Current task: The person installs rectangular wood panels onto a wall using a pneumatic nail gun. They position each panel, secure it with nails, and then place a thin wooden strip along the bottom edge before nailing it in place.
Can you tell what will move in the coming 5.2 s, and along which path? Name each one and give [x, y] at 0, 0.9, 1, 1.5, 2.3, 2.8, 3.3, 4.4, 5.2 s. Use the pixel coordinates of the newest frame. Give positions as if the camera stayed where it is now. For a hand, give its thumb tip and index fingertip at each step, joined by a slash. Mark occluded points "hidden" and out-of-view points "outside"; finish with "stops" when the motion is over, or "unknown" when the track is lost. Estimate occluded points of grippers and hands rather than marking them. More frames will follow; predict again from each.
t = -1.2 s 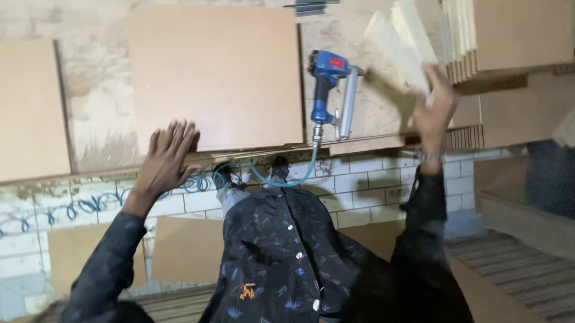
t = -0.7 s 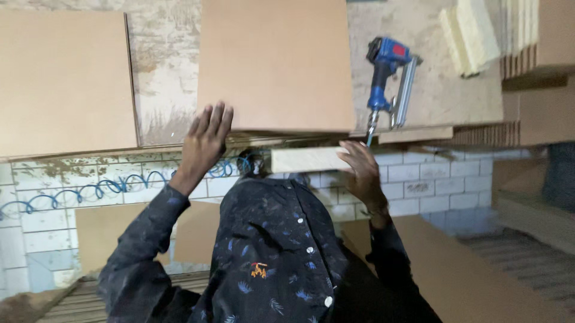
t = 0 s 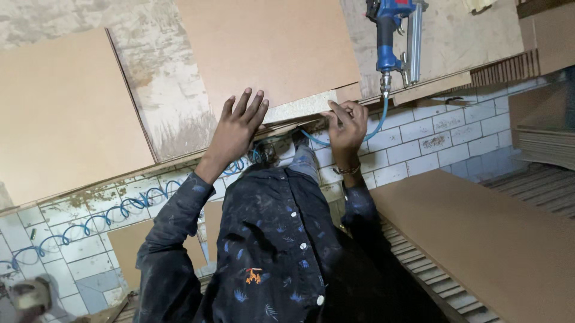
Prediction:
square tan wood panel: [268, 38] [262, 42] [261, 42] [271, 46] [276, 53] [267, 38] [279, 49] [281, 41] [259, 74]
blue pneumatic nail gun: [394, 29] [394, 29] [394, 29] [394, 29] [394, 29] [397, 23] [421, 31] [353, 64] [398, 8]
thin pale wooden strip: [298, 108] [301, 92] [301, 92] [301, 92] hidden hidden hidden hidden hidden
left hand: [257, 127]/[266, 99] [258, 115]/[265, 96] [260, 117]/[267, 97] [260, 113]/[268, 96] [257, 119]/[271, 104] [264, 116]/[270, 104] [270, 117]/[275, 99] [267, 107]/[261, 70] [295, 174]/[267, 133]
right hand: [331, 115]/[331, 101] [333, 95]/[344, 47] [336, 94]/[340, 51] [347, 98]/[348, 61] [336, 90]/[347, 79] [375, 36]/[426, 1] outside/[415, 31] [356, 57]/[370, 77] outside

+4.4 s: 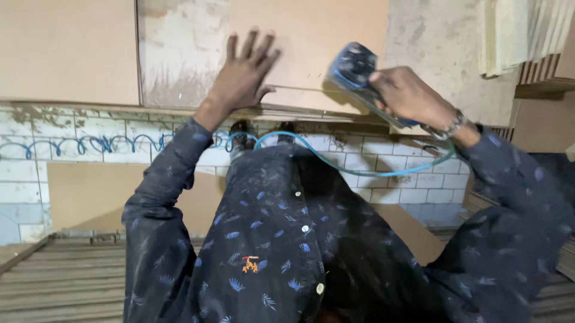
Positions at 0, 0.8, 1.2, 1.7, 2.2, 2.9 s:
square tan wood panel: [305, 31] [273, 56] [277, 35] [297, 34] [330, 47] [354, 18]
blue pneumatic nail gun: [368, 83] [425, 47] stops
thin pale wooden strip: [511, 31] [511, 8] [520, 3] [308, 104] [351, 105] hidden
left hand: [268, 92]/[275, 53] [273, 168]/[260, 118] [225, 123]/[245, 95] [225, 98]/[262, 78] [298, 114]/[313, 94] [312, 108]/[332, 88]
right hand: [373, 77]/[378, 101] [515, 19]/[521, 11] [508, 30]/[528, 14] [329, 119]/[317, 109] [373, 117]/[378, 112] [393, 101]/[410, 92]

